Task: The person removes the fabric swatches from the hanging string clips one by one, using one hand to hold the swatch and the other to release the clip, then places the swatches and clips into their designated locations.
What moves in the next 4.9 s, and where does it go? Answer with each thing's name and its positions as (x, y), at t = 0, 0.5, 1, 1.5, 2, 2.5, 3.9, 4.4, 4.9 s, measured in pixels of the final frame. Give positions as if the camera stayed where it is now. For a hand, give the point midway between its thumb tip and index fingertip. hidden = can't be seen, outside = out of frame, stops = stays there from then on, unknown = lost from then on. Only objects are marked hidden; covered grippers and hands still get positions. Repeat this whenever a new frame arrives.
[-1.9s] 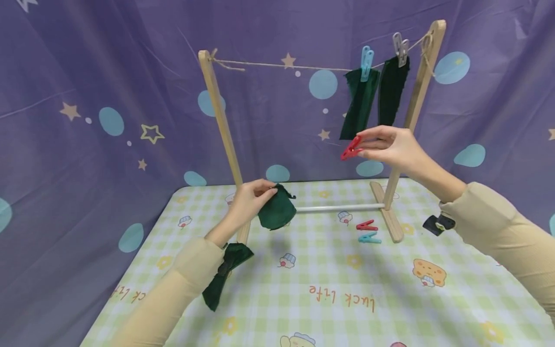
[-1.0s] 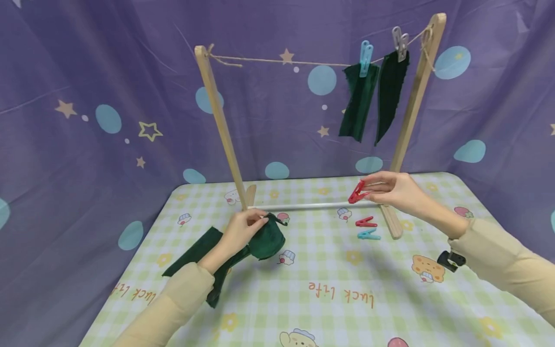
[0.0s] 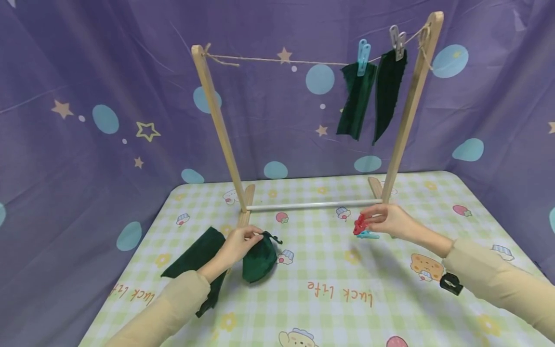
red clothespin: (360, 225) (360, 231) (364, 240) (366, 244) (369, 247) stops
left hand: (257, 235) (254, 242) (250, 246) (249, 251) (247, 251) (244, 253) (255, 210) (267, 191) (285, 167)
right hand: (358, 220) (361, 229) (364, 235) (367, 240) (370, 245) (372, 245) (381, 184) (380, 163) (383, 132)

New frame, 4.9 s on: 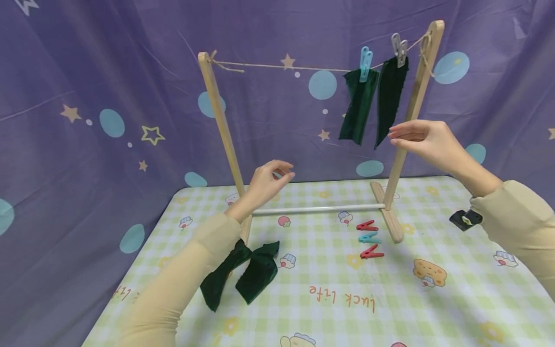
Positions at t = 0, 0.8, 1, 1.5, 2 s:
left hand: (287, 171) (316, 144) (324, 139) (329, 130) (335, 125)
right hand: (385, 136) (384, 96) (383, 86) (379, 70) (373, 56)

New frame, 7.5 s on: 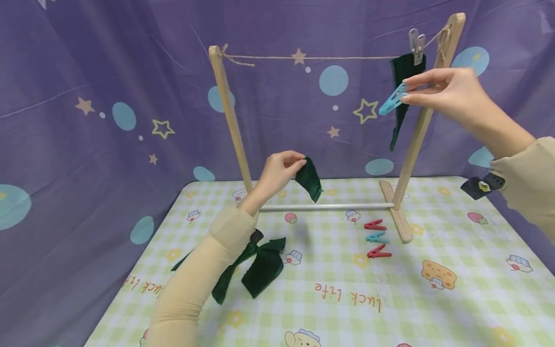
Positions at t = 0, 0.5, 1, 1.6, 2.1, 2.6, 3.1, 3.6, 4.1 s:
dark green fabric strip: (310, 179) (304, 194) (297, 208) (295, 226) (298, 237) (297, 250) (296, 258) (297, 263) (297, 264)
light blue clothespin: (394, 100) (390, 134) (388, 163) (382, 195) (378, 216) (376, 232) (376, 247) (379, 257) (381, 263)
left hand: (300, 160) (295, 176) (290, 191) (289, 210) (292, 220) (292, 235) (287, 249) (284, 263) (284, 270)
right hand: (397, 92) (391, 127) (390, 159) (382, 190) (378, 211) (376, 229) (377, 241) (379, 251) (383, 257)

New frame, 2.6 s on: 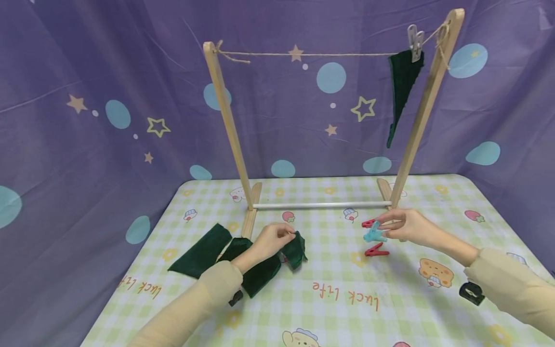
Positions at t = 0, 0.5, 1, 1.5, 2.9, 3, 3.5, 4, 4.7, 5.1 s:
dark green fabric strip: (295, 250) (293, 258) (294, 263) stops
light blue clothespin: (374, 231) (374, 246) (377, 257) (379, 263) (383, 269) stops
left hand: (289, 235) (285, 249) (282, 263) (281, 269) (280, 261) (281, 255) (293, 228) (313, 209) (341, 172) (356, 151)
right hand: (374, 228) (375, 240) (377, 250) (381, 256) (388, 251) (388, 245) (390, 211) (399, 181) (414, 132) (422, 97)

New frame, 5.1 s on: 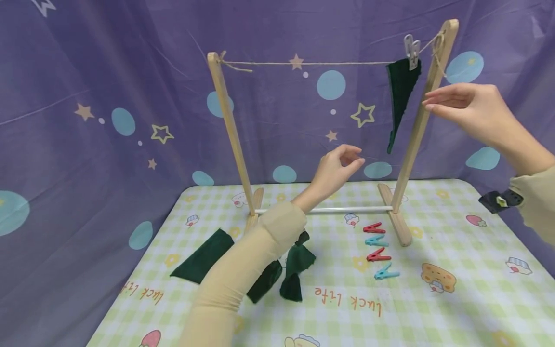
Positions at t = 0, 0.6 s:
left hand: (356, 155) (373, 134)
right hand: (420, 103) (425, 62)

